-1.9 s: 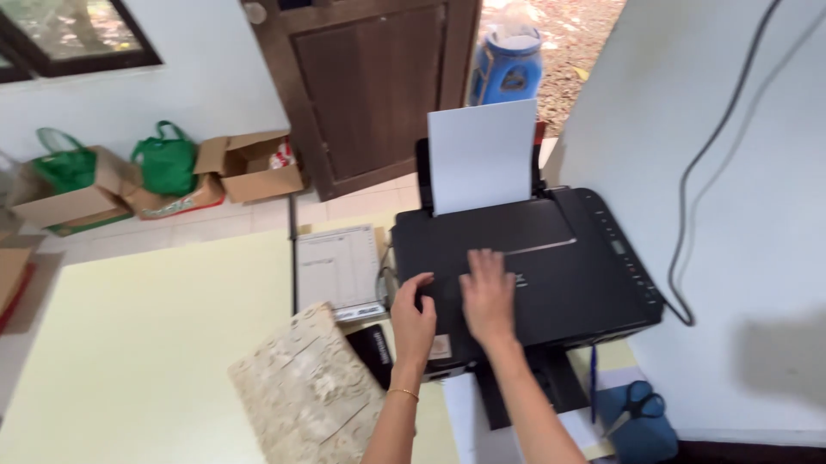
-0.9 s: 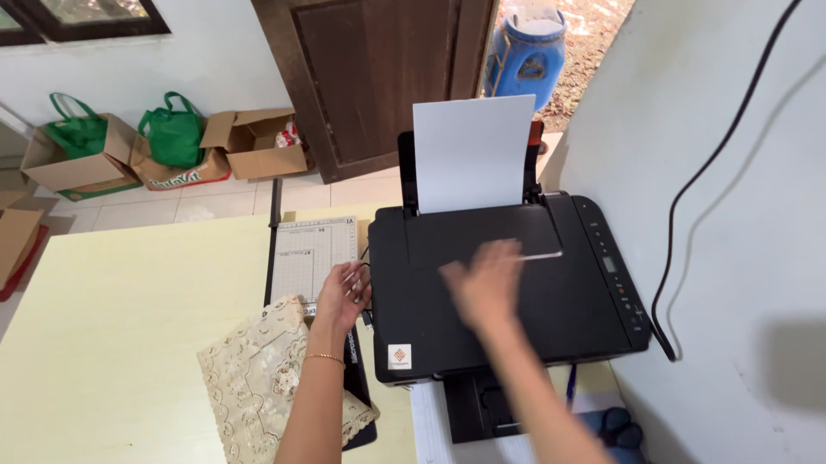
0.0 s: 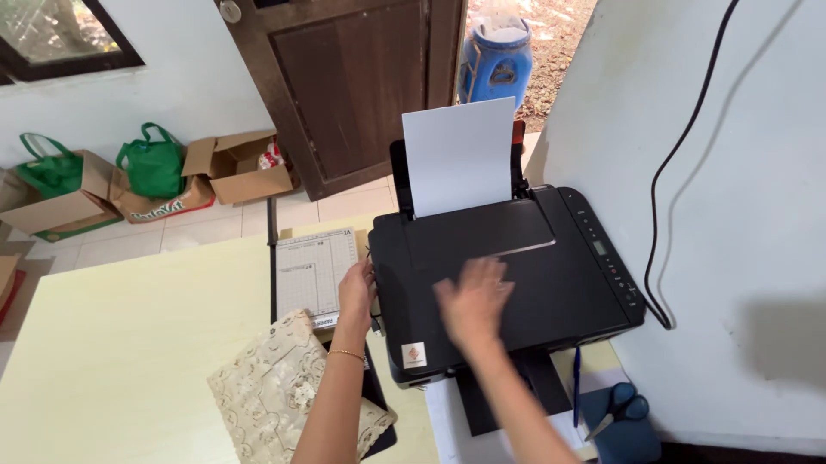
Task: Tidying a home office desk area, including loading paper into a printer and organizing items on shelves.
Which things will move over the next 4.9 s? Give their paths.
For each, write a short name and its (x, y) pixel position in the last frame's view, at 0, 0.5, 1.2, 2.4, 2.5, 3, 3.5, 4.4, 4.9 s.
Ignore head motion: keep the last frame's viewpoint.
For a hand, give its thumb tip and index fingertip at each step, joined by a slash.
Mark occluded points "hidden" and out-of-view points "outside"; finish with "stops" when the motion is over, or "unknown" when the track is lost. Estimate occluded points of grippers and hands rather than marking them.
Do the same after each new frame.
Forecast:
black printer scanner lid: (497, 284) (497, 284) (497, 284) (497, 284) (497, 284) (487, 287) (538, 218) (492, 157) (497, 154)
left hand: (360, 261)/(368, 257) (411, 321)/(374, 265) (353, 255)/(338, 236) (385, 318)/(380, 335) (390, 322)/(378, 337) (418, 356)/(393, 363) (434, 256)/(433, 244) (398, 120)/(397, 127) (397, 116)/(397, 123)
right hand: (444, 285)/(473, 258) (422, 285)/(381, 272) (350, 299)/(322, 284) (434, 290)/(428, 323) (462, 304)/(469, 309) (504, 336)/(532, 347) (583, 285)/(591, 255) (526, 254)/(527, 239) (415, 274)/(415, 247)

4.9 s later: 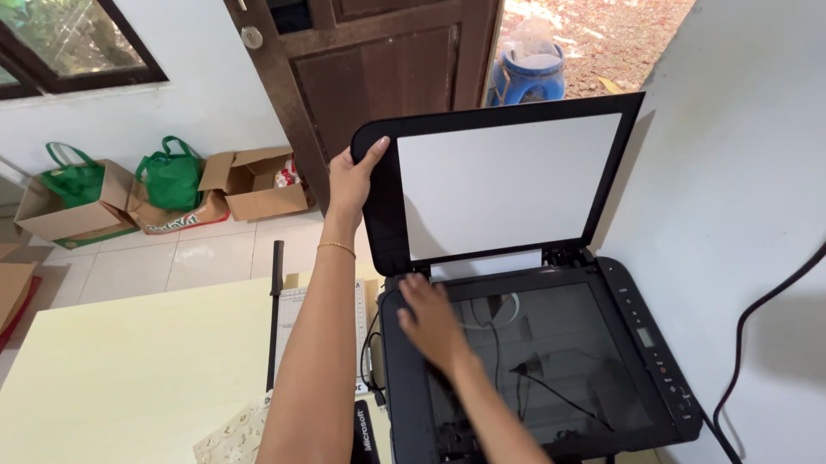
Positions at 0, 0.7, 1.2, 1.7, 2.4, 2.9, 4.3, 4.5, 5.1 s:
black printer scanner lid: (501, 187) (493, 183) (506, 187) (493, 294) (489, 351) (525, 356) stops
gold lace cloth: (232, 438) (232, 438) (232, 438) (232, 438) (232, 438) (232, 438) (366, 366) (420, 311) (502, 316)
left hand: (384, 141)/(386, 147) (380, 138)/(382, 148) (386, 158)/(388, 159) (405, 279)/(412, 268) (390, 388)/(416, 356) (337, 408)/(342, 382) (317, 359)/(304, 375) (353, 335)/(337, 350) (407, 331)/(389, 336)
right hand: (398, 312)/(402, 282) (507, 278)/(542, 265) (544, 271)/(580, 253) (553, 273)/(635, 253) (542, 367)/(557, 343) (487, 361)/(500, 338) (384, 293)/(385, 298) (499, 254)/(491, 249) (599, 290)/(615, 264)

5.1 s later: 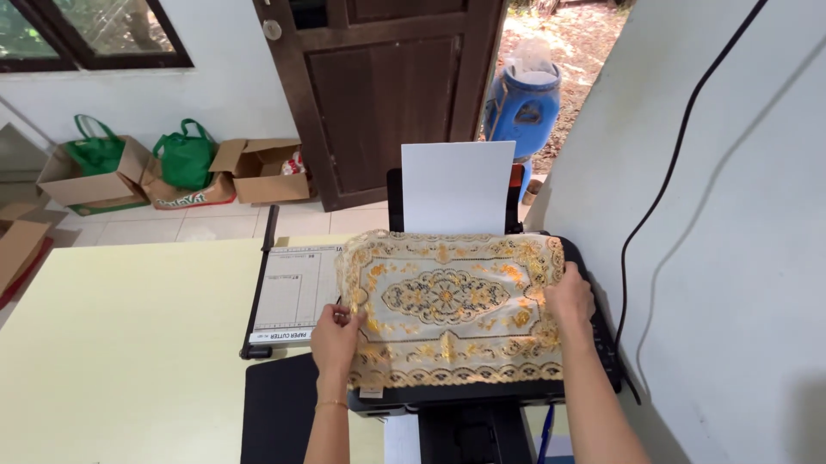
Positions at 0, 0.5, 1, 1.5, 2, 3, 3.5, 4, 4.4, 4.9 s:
gold lace cloth: (449, 303) (465, 307) (465, 302) (500, 322) stops
black Microsoft mouse pad: (287, 412) (287, 412) (287, 412) (287, 412) (287, 381) (289, 337) (492, 314) (456, 275) (441, 254) (469, 297)
left hand: (363, 313)/(347, 317) (401, 316)/(371, 282) (358, 294)/(348, 298) (301, 312)/(302, 322) (273, 347)/(276, 355) (298, 302)/(307, 286) (458, 308)/(455, 286) (420, 249)/(454, 253) (411, 245)/(448, 250) (434, 291)/(433, 284)
right hand: (546, 289)/(562, 266) (491, 287)/(521, 257) (493, 296)/(518, 274) (429, 287)/(442, 273) (327, 352)/(342, 337) (386, 290)/(391, 283) (539, 311)/(538, 305) (485, 310)/(460, 292) (477, 270)/(468, 256) (510, 317)/(510, 316)

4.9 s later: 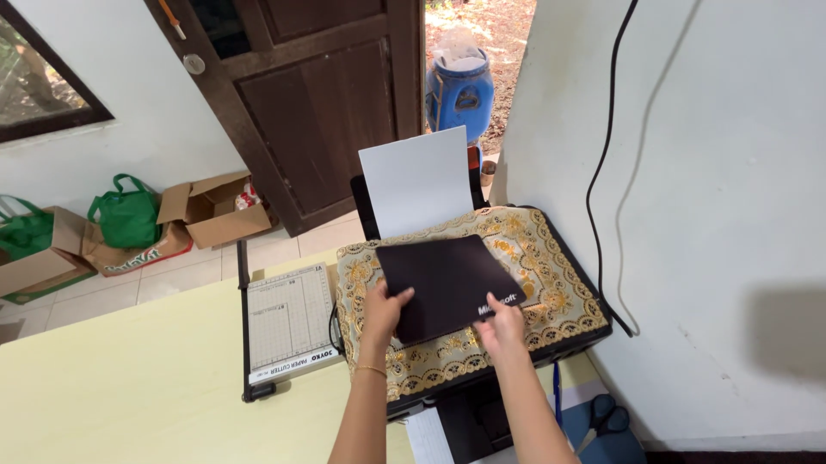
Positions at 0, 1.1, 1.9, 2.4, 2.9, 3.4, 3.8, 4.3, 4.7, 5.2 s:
black Microsoft mouse pad: (445, 286) (528, 279) stops
blue pen: (558, 391) (558, 391) (558, 391) (558, 391) (558, 391) (558, 391) (558, 391) (558, 391) (558, 391) (577, 358)
black and blue scissors: (603, 420) (603, 420) (603, 420) (603, 420) (603, 420) (603, 420) (603, 420) (603, 420) (603, 420) (625, 393)
left hand: (412, 289)/(410, 283) (733, 433)/(718, 357) unknown
right hand: (487, 295)/(488, 294) outside unknown

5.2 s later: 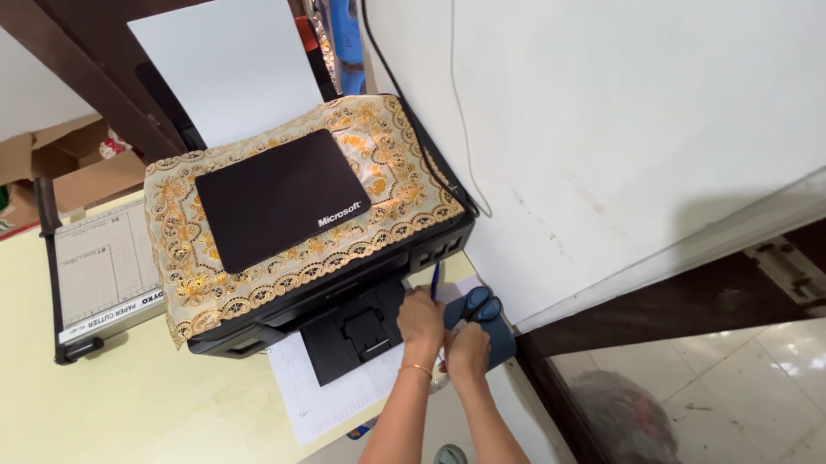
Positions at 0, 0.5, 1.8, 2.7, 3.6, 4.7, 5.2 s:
blue pen: (434, 284) (425, 339) hidden hidden hidden hidden hidden
black and blue scissors: (474, 313) (490, 318) hidden hidden hidden hidden hidden
left hand: (439, 301)/(425, 299) (425, 323)/(433, 337) unknown
right hand: (442, 333)/(452, 347) (467, 335)/(475, 350) unknown

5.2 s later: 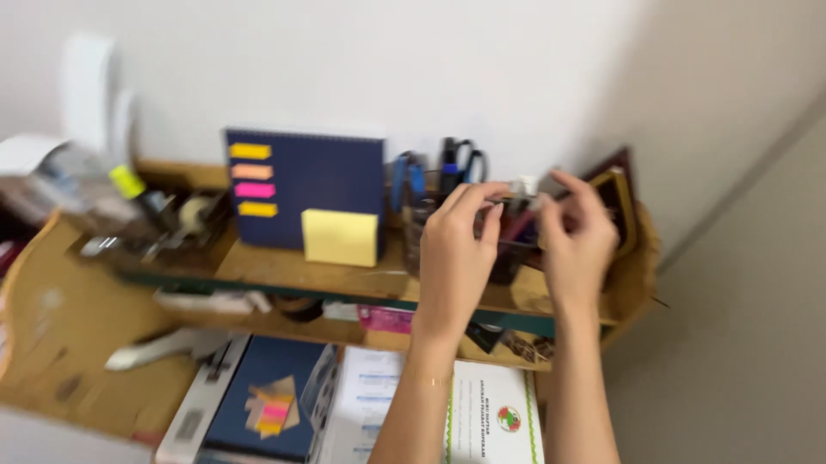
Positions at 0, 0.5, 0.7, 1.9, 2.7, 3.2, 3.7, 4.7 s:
left hand: (497, 209)/(502, 187) (53, 408)/(16, 372) outside unknown
right hand: (547, 198)/(555, 176) (153, 361)/(137, 331) outside outside outside outside outside outside

